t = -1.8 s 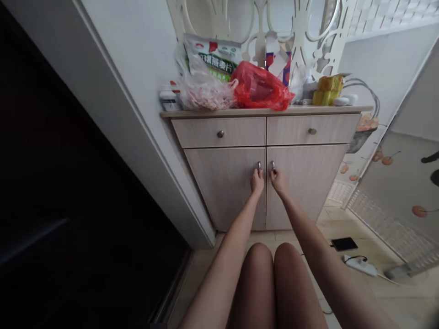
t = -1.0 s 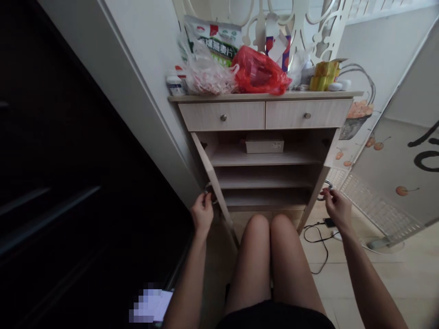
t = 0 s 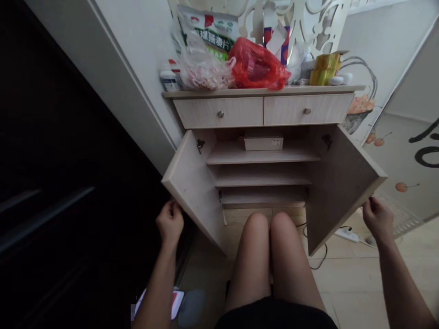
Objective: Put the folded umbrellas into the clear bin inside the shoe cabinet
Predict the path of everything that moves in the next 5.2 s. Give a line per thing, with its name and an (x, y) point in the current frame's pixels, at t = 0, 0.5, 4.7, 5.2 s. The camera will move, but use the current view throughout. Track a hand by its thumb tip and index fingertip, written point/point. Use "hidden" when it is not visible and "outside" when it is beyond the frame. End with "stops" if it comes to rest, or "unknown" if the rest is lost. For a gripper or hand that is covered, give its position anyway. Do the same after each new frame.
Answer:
left-hinged light wood cabinet door: (209, 182) (224, 173) (175, 182) (175, 182)
right-hinged light wood cabinet door: (340, 187) (305, 169) (351, 195) (351, 195)
right hand: (362, 198)/(363, 208) (296, 176)/(303, 166) (270, 154)/(265, 146) (273, 145)/(272, 132)

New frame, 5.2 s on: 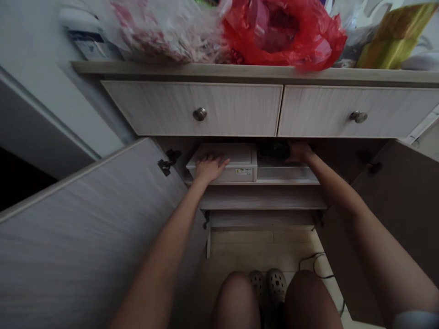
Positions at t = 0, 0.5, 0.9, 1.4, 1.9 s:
left-hinged light wood cabinet door: (97, 251) (97, 251) (97, 251) (138, 249) (173, 246)
right-hinged light wood cabinet door: (390, 236) (390, 236) (390, 236) (390, 236) (360, 216)
black folded umbrella: (276, 150) (321, 167) (328, 162) stops
right hand: (285, 160)/(284, 141) (315, 153)/(337, 151) (296, 162)/(300, 162) (346, 231)/(347, 217) (436, 304)/outside

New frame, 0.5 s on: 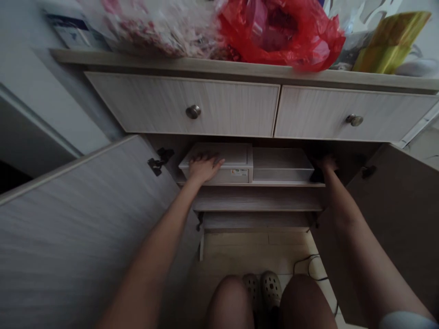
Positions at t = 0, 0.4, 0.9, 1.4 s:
left-hinged light wood cabinet door: (91, 249) (91, 249) (128, 250) (160, 250)
right-hinged light wood cabinet door: (388, 238) (388, 238) (388, 238) (353, 217)
right hand: (310, 155)/(332, 153) (291, 163)/(296, 163) (340, 233)/(340, 219) (426, 306)/(434, 265)

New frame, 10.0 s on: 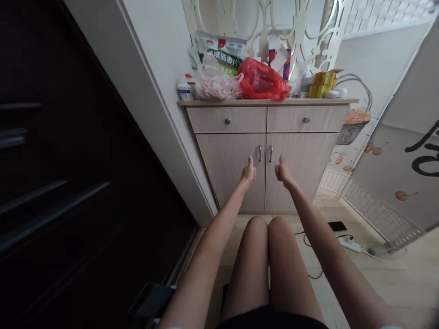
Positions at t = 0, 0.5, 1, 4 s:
left-hinged light wood cabinet door: (234, 172) (234, 172) hidden (177, 184)
right-hinged light wood cabinet door: (298, 171) (298, 171) (294, 166) (351, 192)
left hand: (250, 160)/(259, 178) (250, 149)/(258, 166) unknown

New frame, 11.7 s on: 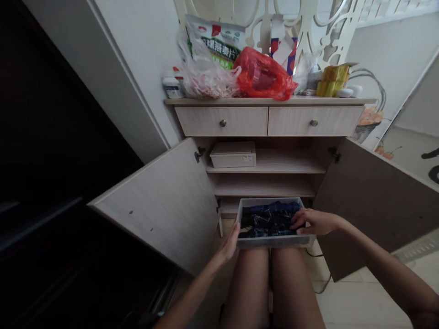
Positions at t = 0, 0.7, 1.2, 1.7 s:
white rectangular storage box: (233, 154) (234, 154) (241, 156) (241, 160)
left hand: (239, 220)/(243, 213) (241, 161)/(237, 152) (244, 161)/(243, 155) (222, 159)/(221, 162)
right hand: (297, 229)/(290, 226) (300, 211)/(292, 209) unknown

